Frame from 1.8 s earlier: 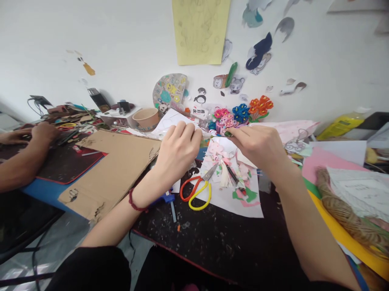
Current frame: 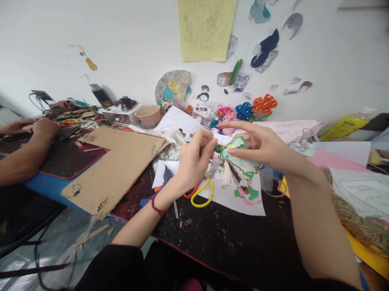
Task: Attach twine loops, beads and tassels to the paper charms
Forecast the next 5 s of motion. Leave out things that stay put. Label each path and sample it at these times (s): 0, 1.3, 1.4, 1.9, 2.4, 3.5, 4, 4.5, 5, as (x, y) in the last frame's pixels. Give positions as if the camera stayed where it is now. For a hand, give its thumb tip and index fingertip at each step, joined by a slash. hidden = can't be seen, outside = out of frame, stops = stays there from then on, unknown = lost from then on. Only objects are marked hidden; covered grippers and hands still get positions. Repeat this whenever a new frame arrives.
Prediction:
green paper character charm with twine loop, bead and tassel: (234, 145) (237, 119) (241, 117) (249, 114) (259, 115) (250, 113) (254, 115) (309, 125) (337, 138)
left hand: (216, 141)/(212, 147) (226, 131)/(218, 135) (228, 130)/(220, 134) (241, 135)/(229, 137) (244, 134)/(233, 138) (239, 132)/(227, 139) (236, 132)/(228, 139) (262, 149)/(251, 156) (275, 168)/(265, 177)
right hand: (227, 149)/(218, 127) (241, 122)/(250, 142) (244, 122)/(249, 139) (251, 121)/(252, 135) (262, 121)/(256, 137) (252, 123)/(250, 123) (253, 128)/(248, 129) (298, 137)/(284, 146) (336, 138)/(297, 150)

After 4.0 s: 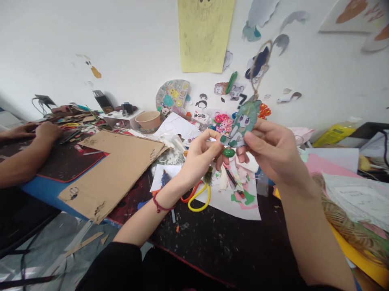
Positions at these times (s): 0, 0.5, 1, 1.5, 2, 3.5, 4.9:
green paper character charm with twine loop, bead and tassel: (244, 123) (287, 133) (307, 144) (272, 136) (245, 131) (228, 154) (256, 123)
left hand: (228, 138)/(222, 144) (250, 153)/(241, 159) (260, 170)/(252, 178) (253, 154)/(246, 163) (241, 139)/(232, 153) (226, 139)/(220, 146) (231, 139)/(228, 149)
right hand: (242, 135)/(239, 136) (277, 143)/(270, 151) (303, 144)/(281, 154) (257, 149)/(255, 151) (242, 142)/(239, 140) (220, 154)/(222, 153) (233, 144)/(238, 140)

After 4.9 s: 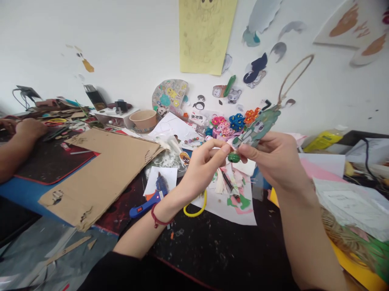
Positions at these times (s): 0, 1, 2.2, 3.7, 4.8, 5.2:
green paper character charm with twine loop, bead and tassel: (258, 129) (264, 133) (261, 138) (255, 177) (236, 168) (261, 230)
left hand: (233, 145)/(228, 155) (238, 165)/(235, 162) (232, 172)/(226, 161) (215, 180)/(218, 169) (222, 177)/(218, 172) (234, 232)/(242, 219)
right hand: (235, 150)/(239, 146) (237, 150)/(245, 162) (232, 168)/(239, 168) (219, 179)/(216, 180) (230, 161)/(227, 162) (261, 235)/(249, 217)

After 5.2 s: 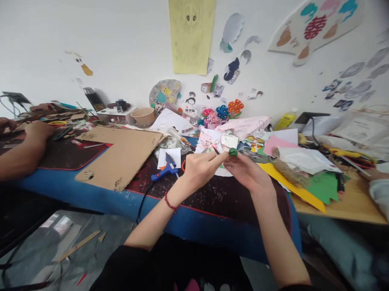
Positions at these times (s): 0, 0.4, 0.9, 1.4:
green paper character charm with twine loop, bead and tassel: (235, 154) (241, 174) (231, 164) (226, 167)
left hand: (222, 157)/(226, 155) (214, 159)/(215, 160) (220, 165)/(223, 168) (217, 170)/(220, 171)
right hand: (233, 151)/(229, 152) (227, 170)/(229, 169) (234, 168)/(232, 176) (226, 177)/(222, 170)

